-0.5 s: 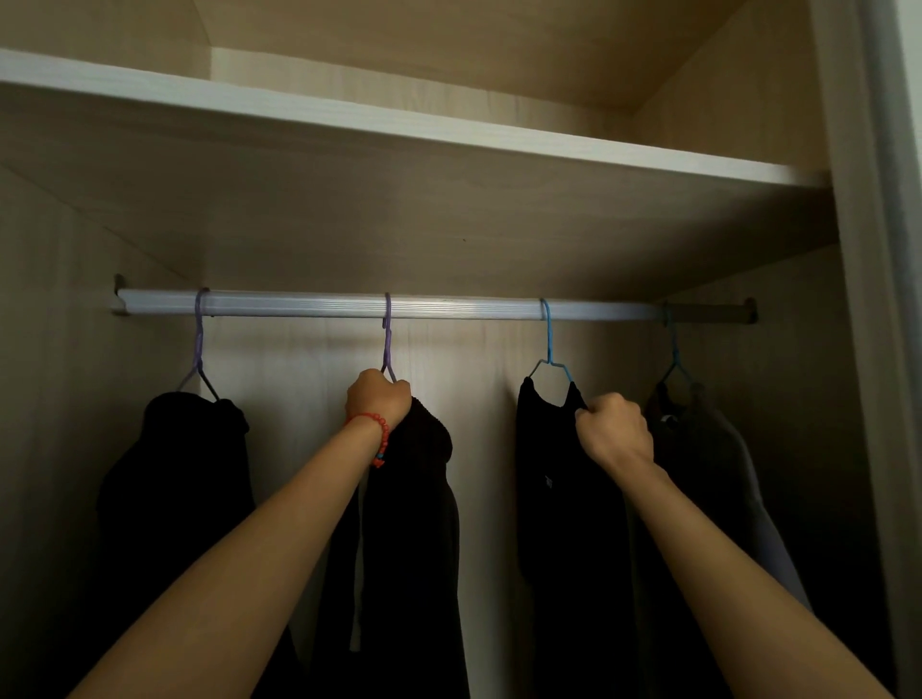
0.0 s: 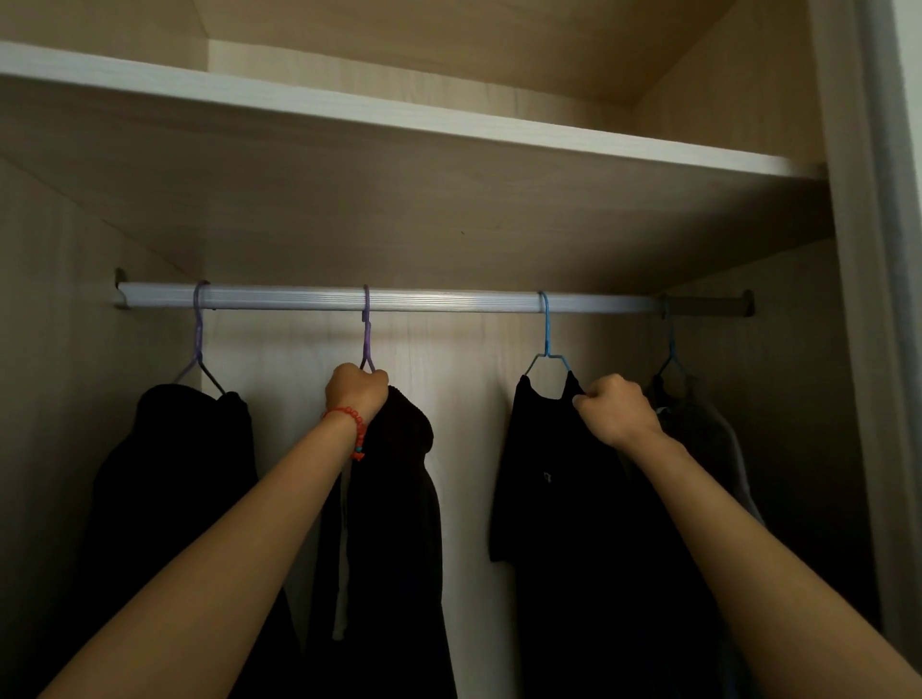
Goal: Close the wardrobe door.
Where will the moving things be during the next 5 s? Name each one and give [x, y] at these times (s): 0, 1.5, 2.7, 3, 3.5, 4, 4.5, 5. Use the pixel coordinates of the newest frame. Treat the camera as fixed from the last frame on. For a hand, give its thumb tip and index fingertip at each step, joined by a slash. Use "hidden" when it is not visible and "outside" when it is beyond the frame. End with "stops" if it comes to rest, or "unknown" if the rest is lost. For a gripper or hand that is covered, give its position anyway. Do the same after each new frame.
white sliding wardrobe door: [905, 173] [905, 173] [905, 173] [905, 173] outside outside outside hidden
black logo T-shirt on blue hanger: [583, 530] [586, 537] [539, 571] [539, 571] [539, 571] [539, 571] [539, 571] hidden
dark hoodie with white drawstrings on purple hanger: [386, 530] [381, 536] [381, 540] [383, 574] stops
left hand: [378, 374]/[374, 386] [380, 378]/[380, 388] [394, 363]/[374, 368] [433, 415]/[374, 388] [469, 504]/[430, 448] [460, 544]/[436, 482] outside/[270, 593] unknown
right hand: [573, 395]/[591, 417] [595, 377]/[612, 387] [681, 323]/[673, 314] [845, 382]/[852, 331] [900, 503]/outside [858, 515]/outside [563, 549]/[647, 465] [190, 668]/[321, 582]

